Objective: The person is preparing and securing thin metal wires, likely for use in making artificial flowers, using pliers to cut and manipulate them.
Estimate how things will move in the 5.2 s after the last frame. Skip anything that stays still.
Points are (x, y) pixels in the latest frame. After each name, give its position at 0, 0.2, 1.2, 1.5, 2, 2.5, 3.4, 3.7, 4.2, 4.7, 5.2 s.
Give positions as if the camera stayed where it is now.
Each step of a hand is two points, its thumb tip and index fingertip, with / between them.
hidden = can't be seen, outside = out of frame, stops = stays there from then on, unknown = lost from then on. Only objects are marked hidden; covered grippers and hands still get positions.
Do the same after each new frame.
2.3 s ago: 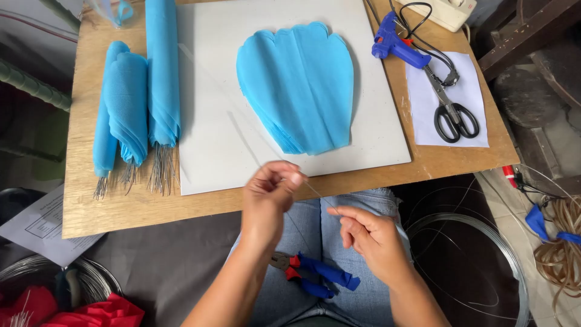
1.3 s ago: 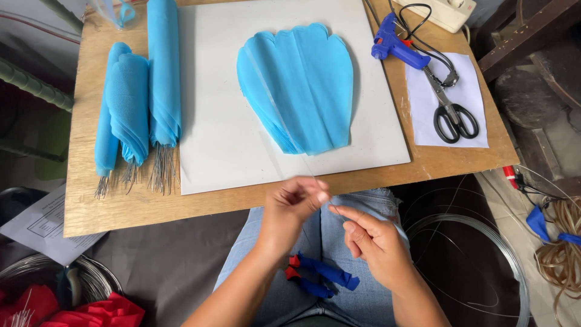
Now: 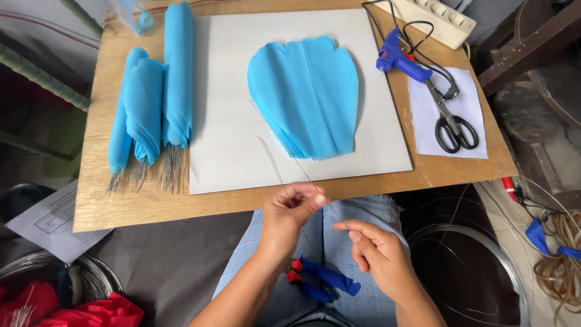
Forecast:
pair of thin metal wires: (318, 191) (300, 186) (294, 194) (295, 195) (298, 201) (300, 204) (324, 219) (329, 214) stops
left hand: (325, 197)/(322, 193) (273, 157)/(299, 153) (277, 170)/(284, 159) (285, 176)/(285, 166) (290, 178)/(301, 176) (285, 175)/(296, 169) (311, 185)/(323, 184) (321, 187)/(335, 183) (320, 181)/(330, 183) (324, 187)/(335, 188) (321, 187)/(332, 190)
right hand: (353, 233)/(334, 226) (350, 237)/(336, 228) (332, 256)/(320, 253) (332, 259)/(320, 252) (333, 263)/(319, 261) (338, 266)/(326, 268) (354, 194)/(336, 182) (325, 163)/(308, 159) (319, 164)/(302, 163) (323, 166)/(309, 167) (323, 168)/(307, 171)

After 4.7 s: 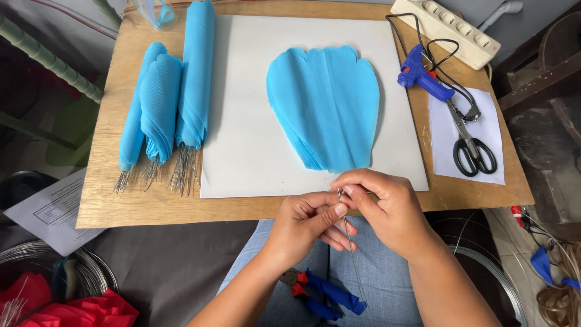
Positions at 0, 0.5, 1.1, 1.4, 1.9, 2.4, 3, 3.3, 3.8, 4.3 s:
pair of thin metal wires: (348, 234) (346, 235) (337, 237) (335, 239) (331, 243) (331, 239) (355, 231) (358, 230) (341, 212) (339, 210)
left hand: (345, 207)/(356, 209) (342, 207)/(352, 210) (325, 193)/(336, 194) (323, 196)/(330, 201) (322, 197)/(329, 200) (327, 196)/(334, 199) (356, 245)/(355, 243) (363, 248)/(358, 242) (352, 227)/(346, 222) (342, 214)/(338, 214)
right hand: (347, 186)/(332, 186) (347, 188)/(330, 190) (333, 237)/(336, 227) (331, 238)/(332, 236) (328, 242)/(326, 239) (327, 242)/(327, 236) (355, 214)/(354, 209) (357, 211)/(357, 205) (359, 210)/(354, 208) (346, 243)/(347, 245)

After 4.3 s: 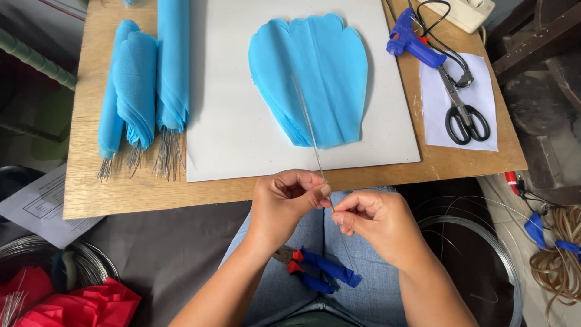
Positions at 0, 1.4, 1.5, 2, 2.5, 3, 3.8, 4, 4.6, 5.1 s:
pair of thin metal wires: (325, 184) (289, 145) (289, 148) (286, 206) (261, 267) (323, 227) (324, 225) (324, 225) (337, 223) (331, 219)
left hand: (328, 188)/(324, 188) (325, 196)/(324, 197) (325, 195)/(323, 196) (302, 218)/(306, 213) (328, 234)/(332, 239) (329, 227)/(330, 234) (326, 226)/(325, 235) (326, 226)/(326, 235) (330, 225)/(333, 235) (328, 220)/(329, 229)
right hand: (334, 217)/(335, 219) (348, 233)/(348, 230) (348, 232)/(348, 230) (355, 211)/(352, 214) (358, 225)/(350, 240) (363, 217)/(347, 219) (353, 218)/(356, 222) (351, 218)/(356, 220) (382, 157)/(378, 153) (398, 306)/(409, 311)

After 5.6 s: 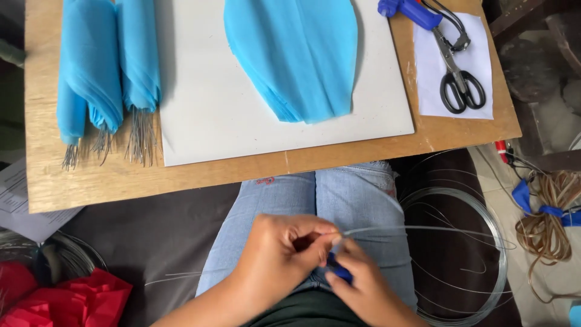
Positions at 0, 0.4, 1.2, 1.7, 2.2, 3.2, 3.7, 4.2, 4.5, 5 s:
pair of thin metal wires: (340, 234) (368, 220) (372, 233) (289, 265) (284, 269) (285, 266) (325, 208) (261, 243) (319, 216) (264, 251)
pliers with red and blue handles: (335, 266) (395, 258) (407, 253) (412, 265) (409, 267) (389, 247) (344, 225) (334, 206) (345, 216) (343, 208)
left hand: (335, 234)/(340, 246) (366, 221)/(366, 229) (380, 231)/(377, 257) (380, 249)/(388, 245) (384, 258)/(388, 240) (375, 250)/(371, 245) (334, 207)/(335, 214) (311, 217)/(308, 226) (326, 208)/(330, 217) (324, 206)/(319, 220)
right hand: (327, 274)/(323, 266) (400, 274)/(382, 290) (407, 266)/(384, 256) (412, 276)/(398, 281) (408, 275)/(392, 275) (373, 243)/(359, 236) (322, 234)/(327, 230) (315, 212)/(325, 216) (324, 219)/(339, 231) (324, 212)/(331, 209)

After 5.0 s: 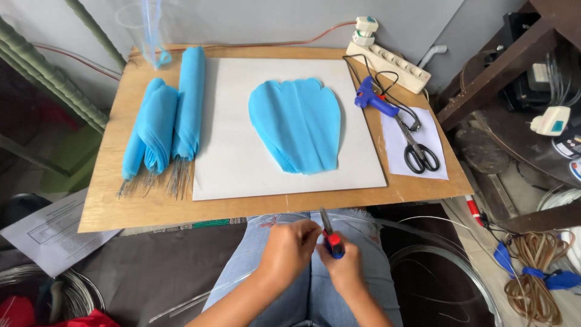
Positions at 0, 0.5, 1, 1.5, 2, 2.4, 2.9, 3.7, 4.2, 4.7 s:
pair of thin metal wires: (268, 265) (320, 236) (314, 242) (333, 238) (334, 241) (330, 246) (261, 268) (306, 232) (257, 196) (284, 187)
pliers with red and blue handles: (333, 242) (341, 254) (344, 258) (357, 258) (364, 258) (356, 264) (358, 264) (294, 296) (294, 296) (310, 277)
left hand: (317, 230)/(312, 242) (323, 232)/(328, 239) (332, 237)/(337, 245) (336, 238)/(344, 246) (337, 242)/(347, 242) (333, 244)/(343, 246) (328, 239)/(337, 244) (303, 236)/(309, 231) (256, 201)/(259, 197) (282, 188)/(286, 186)
right hand: (318, 248)/(324, 245) (319, 264)/(322, 264) (323, 266)/(320, 264) (348, 256)/(359, 223) (351, 263)/(338, 260) (346, 263)/(339, 253) (350, 264)/(338, 259) (438, 147)/(435, 149) (326, 256)/(324, 249) unknown

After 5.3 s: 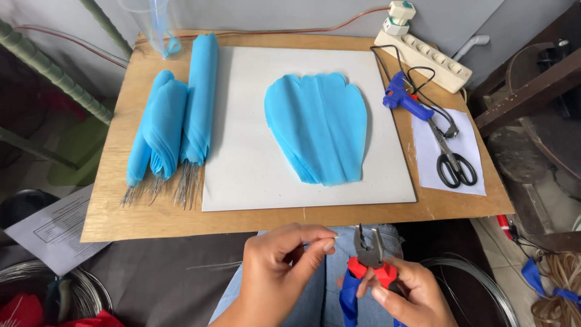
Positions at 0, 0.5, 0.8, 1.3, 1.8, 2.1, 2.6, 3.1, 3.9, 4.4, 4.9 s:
pair of thin metal wires: (245, 262) (253, 253) (253, 254) (253, 255) (253, 250) (256, 254) (256, 257) (253, 264) (255, 276) (253, 280) (250, 271)
pliers with red and blue handles: (370, 274) (375, 283) (376, 286) (378, 291) (392, 280) (391, 286) (386, 286) (387, 284) (378, 281) (377, 274) (376, 277)
left hand: (330, 241)/(333, 237) (336, 256)/(350, 249) (337, 276)/(351, 248) (338, 278)/(352, 252) (341, 262)/(355, 253) (343, 259)/(354, 252) (340, 260)/(355, 254) (342, 261)/(354, 251) (346, 253)/(353, 243) (342, 247)/(352, 240) (332, 247)/(343, 234)
right hand: (371, 286)/(362, 292) (381, 296)/(363, 295) (388, 297)/(372, 303) (382, 305)/(369, 303) (393, 292)/(387, 296) (394, 297)/(400, 305) (387, 299)/(391, 303) (386, 297)/(379, 293) (371, 295)/(363, 290) (367, 283)/(372, 280) (374, 288)/(365, 294)

